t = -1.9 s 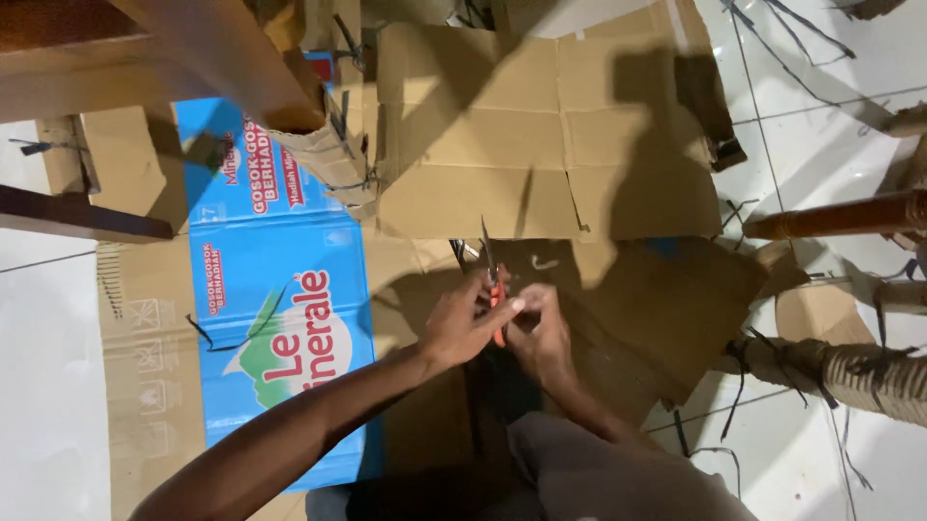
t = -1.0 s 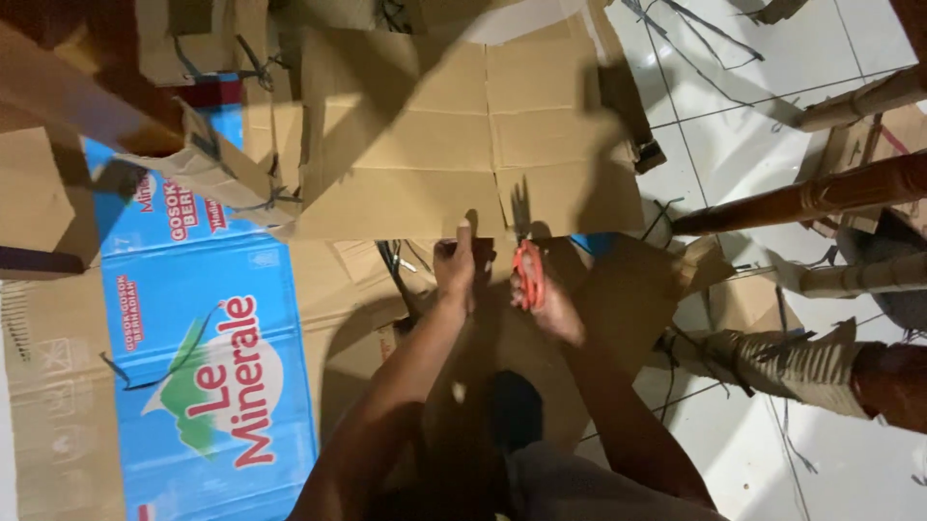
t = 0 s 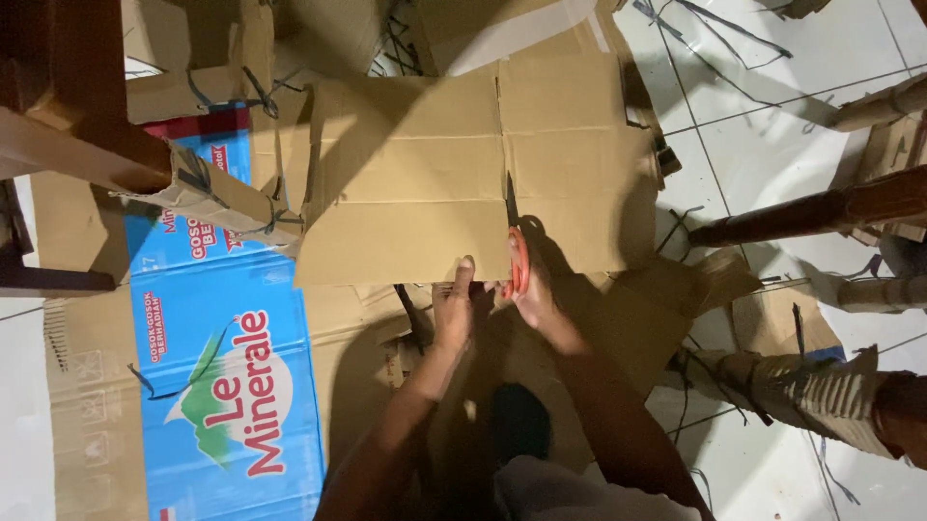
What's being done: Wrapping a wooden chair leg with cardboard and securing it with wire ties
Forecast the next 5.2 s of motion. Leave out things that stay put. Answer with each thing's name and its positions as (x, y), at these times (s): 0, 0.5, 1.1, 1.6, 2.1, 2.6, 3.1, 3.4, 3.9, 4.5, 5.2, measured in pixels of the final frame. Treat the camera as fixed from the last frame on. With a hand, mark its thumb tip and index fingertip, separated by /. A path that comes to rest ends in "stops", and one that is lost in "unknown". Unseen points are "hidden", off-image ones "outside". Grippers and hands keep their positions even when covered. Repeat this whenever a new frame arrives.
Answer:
orange-handled scissors: (517, 243) (514, 252) (522, 241) (522, 240) (522, 229) (519, 224) (525, 220) (540, 250) (577, 283) (580, 295) (578, 304)
brown cardboard piece: (478, 177) (476, 187) (486, 194) (485, 196) (487, 197) (482, 201) (481, 201) (579, 175) (579, 175) (583, 175) (568, 147)
left hand: (459, 270)/(458, 271) (456, 279)/(461, 281) (467, 292)/(470, 293) (466, 292)/(467, 291) (459, 305)/(461, 301) (467, 295)/(467, 289) (465, 303)/(468, 302) (474, 283)/(480, 284) (548, 288)/(540, 282) (562, 267)/(562, 260) (577, 272)/(579, 252)
right hand: (512, 240)/(509, 231) (507, 245)/(507, 251) (512, 226)/(508, 231) (507, 222)/(510, 229) (508, 213)/(513, 222) (508, 211)/(515, 219) (509, 210)/(516, 218) (521, 238)/(537, 234) (560, 266)/(561, 273) (573, 270)/(569, 275) (585, 289)/(585, 287)

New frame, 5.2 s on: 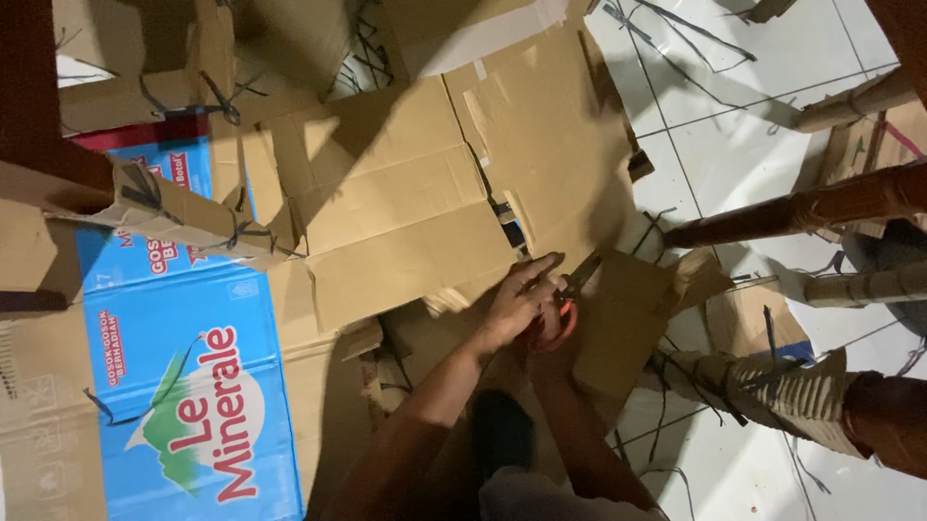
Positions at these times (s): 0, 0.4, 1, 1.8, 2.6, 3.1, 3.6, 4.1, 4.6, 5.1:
orange-handled scissors: (561, 307) (559, 301) (502, 286) (497, 291) (467, 322) (467, 353) (471, 338) (460, 346) (458, 337) (454, 334)
brown cardboard piece: (547, 152) (531, 141) (397, 164) (359, 197) (368, 194) (370, 190) (378, 205) (390, 206) (398, 203) (386, 205)
left hand: (560, 277)/(561, 257) (469, 255)/(488, 246) (330, 269)/(336, 266) (307, 282)/(304, 264) (390, 280)/(401, 297) (385, 276)/(397, 277) (398, 288)/(398, 327) (405, 293)/(403, 297) (415, 303)/(416, 302) (411, 289)/(416, 296)
right hand: (567, 291)/(566, 289) (537, 291)/(552, 276) (481, 285)/(502, 271) (493, 299)/(493, 284) (456, 329)/(451, 326) (470, 370)/(456, 357) (478, 341)/(456, 363) (448, 346)/(453, 341) (439, 330)/(447, 331) (432, 327)/(442, 327)

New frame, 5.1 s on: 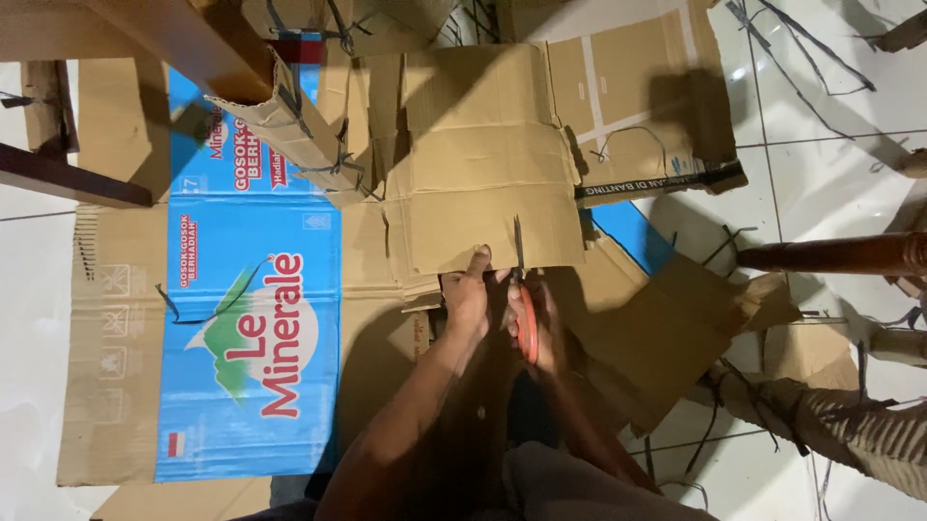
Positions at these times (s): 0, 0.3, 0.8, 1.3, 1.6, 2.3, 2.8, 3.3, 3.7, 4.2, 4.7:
orange-handled scissors: (524, 301) (524, 302) (529, 295) (528, 299) (532, 348) (535, 284) (527, 280) (540, 269) (545, 261) (552, 252) (554, 244)
brown cardboard piece: (490, 159) (487, 161) (494, 166) (497, 171) (464, 148) (495, 160) (498, 166) (507, 177) (514, 181) (523, 185) (521, 188)
left hand: (495, 248)/(497, 256) (484, 257)/(486, 262) (489, 262)/(488, 263) (501, 258)/(498, 265) (471, 227)/(477, 236) (490, 243)/(494, 251) (504, 252)/(496, 254) (500, 274)/(489, 272) (508, 285)/(495, 277) (520, 287)/(509, 278) (514, 298)/(502, 290)
right hand: (506, 290)/(512, 293) (508, 291)/(512, 294) (510, 281)/(512, 286) (512, 292)/(520, 289) (554, 380)/(556, 389) (522, 279)/(517, 282) (513, 269)/(512, 278) (526, 263)/(522, 269) (535, 251)/(536, 247) (544, 245)/(541, 244) (541, 229)/(530, 238)

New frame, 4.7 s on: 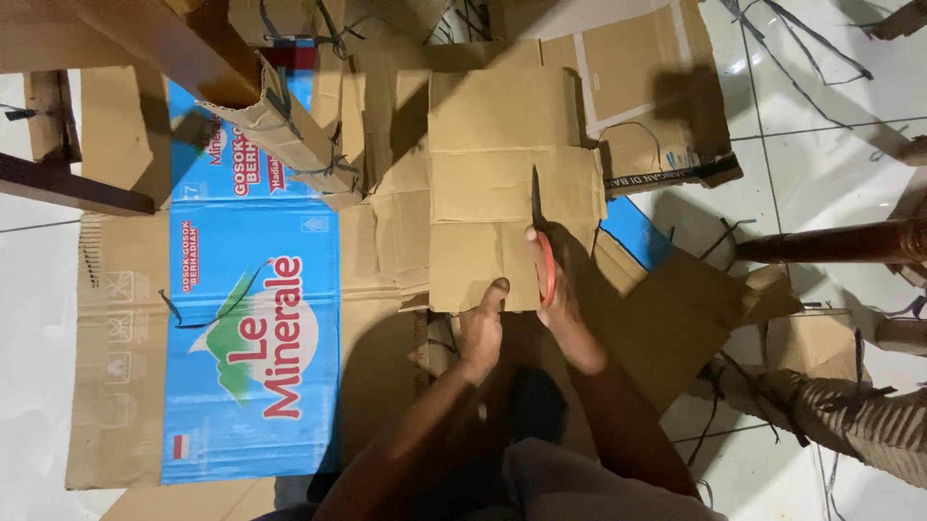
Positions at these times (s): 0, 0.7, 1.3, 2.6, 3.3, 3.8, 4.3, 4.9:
orange-handled scissors: (542, 243) (551, 232) (573, 214) (614, 187) (617, 173) (622, 162) (620, 161) (573, 207)
brown cardboard piece: (510, 188) (516, 204) (533, 199) (548, 204) (549, 209) (547, 213) (542, 221) (497, 227)
left hand: (505, 298)/(494, 289) (512, 306)/(502, 297) (526, 314)/(504, 296) (542, 329)/(515, 301) (549, 329)/(513, 290) (544, 342)/(546, 342) (544, 334)/(511, 339) (510, 299)/(487, 279)
right hand: (528, 228)/(518, 238) (538, 212)/(544, 228) (562, 201)/(569, 214) (601, 169)/(611, 194) (608, 150)/(617, 164) (611, 173)/(619, 138) (610, 142)/(619, 146) (572, 202)/(582, 200)

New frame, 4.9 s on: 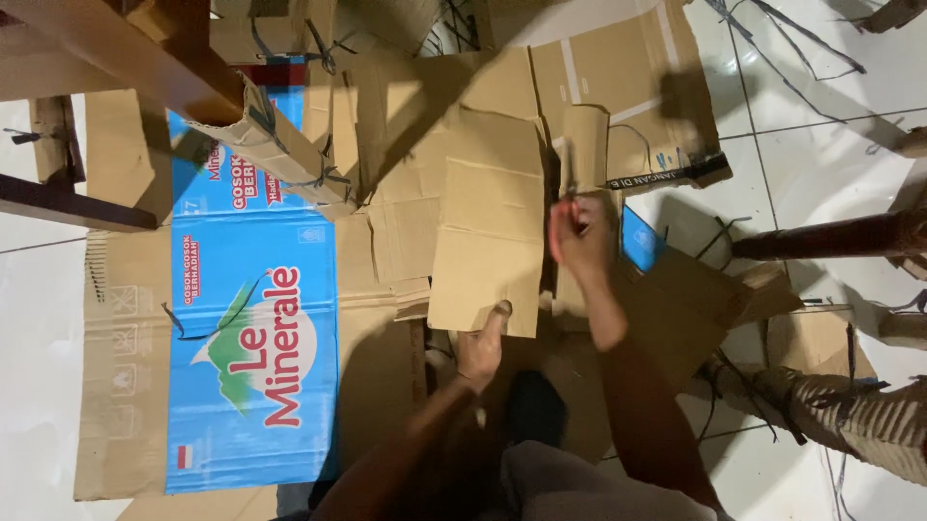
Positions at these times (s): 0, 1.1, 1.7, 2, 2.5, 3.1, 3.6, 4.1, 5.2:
orange-handled scissors: (563, 210) (513, 272) (513, 272) (513, 272) (513, 272) (513, 272) hidden hidden hidden
brown cardboard piece: (490, 232) (554, 162) (241, 271) (94, 295) outside outside outside outside outside
left hand: (505, 302)/(482, 283) (445, 304)/(433, 300) (198, 331)/(210, 321) (45, 350)/(87, 334) outside outside outside outside outside
right hand: (563, 205)/(573, 203) (553, 227)/(558, 202) (324, 323)/(346, 311) (178, 328)/(237, 307) (9, 292)/(88, 290) (51, 232)/(85, 228) (62, 212)/(87, 217) (50, 195)/(60, 175) outside

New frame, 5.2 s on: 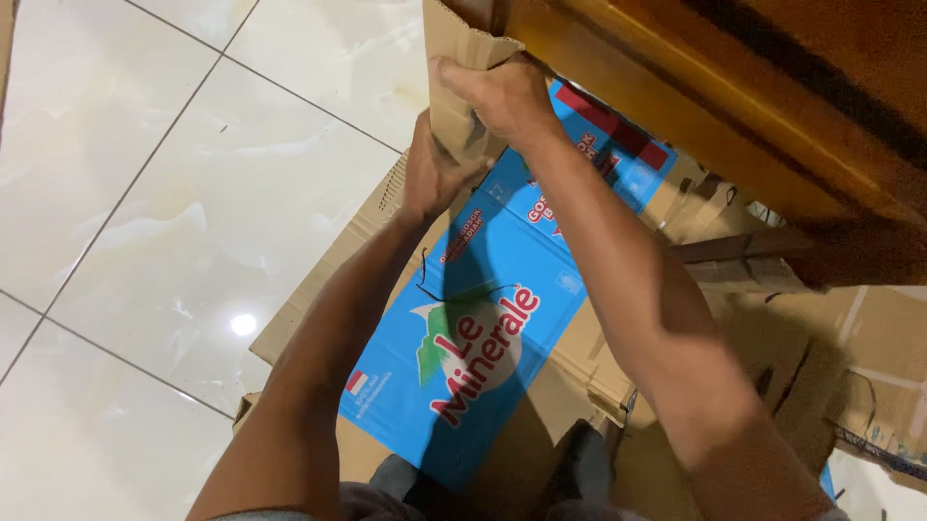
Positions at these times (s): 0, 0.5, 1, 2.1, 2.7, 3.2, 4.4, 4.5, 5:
brown cardboard piece: (463, 80) (457, 77) (458, 78) (549, 236) (584, 237) (593, 247) (571, 269) stops
left hand: (492, 155)/(451, 101) (486, 150)/(455, 115) (476, 155)/(454, 125) (541, 278)/(500, 237) (551, 276)/(512, 237) (563, 287)/(522, 253) (529, 307)/(517, 261) (527, 310)/(518, 259) (519, 310)/(514, 254)
right hand: (438, 64)/(448, 76) (435, 67)/(437, 66) (430, 66)/(431, 61) (496, 242)/(502, 219) (559, 265)/(561, 205) (585, 276)/(584, 225) (523, 299)/(533, 263) (520, 297)/(541, 266) (524, 301)/(545, 262)

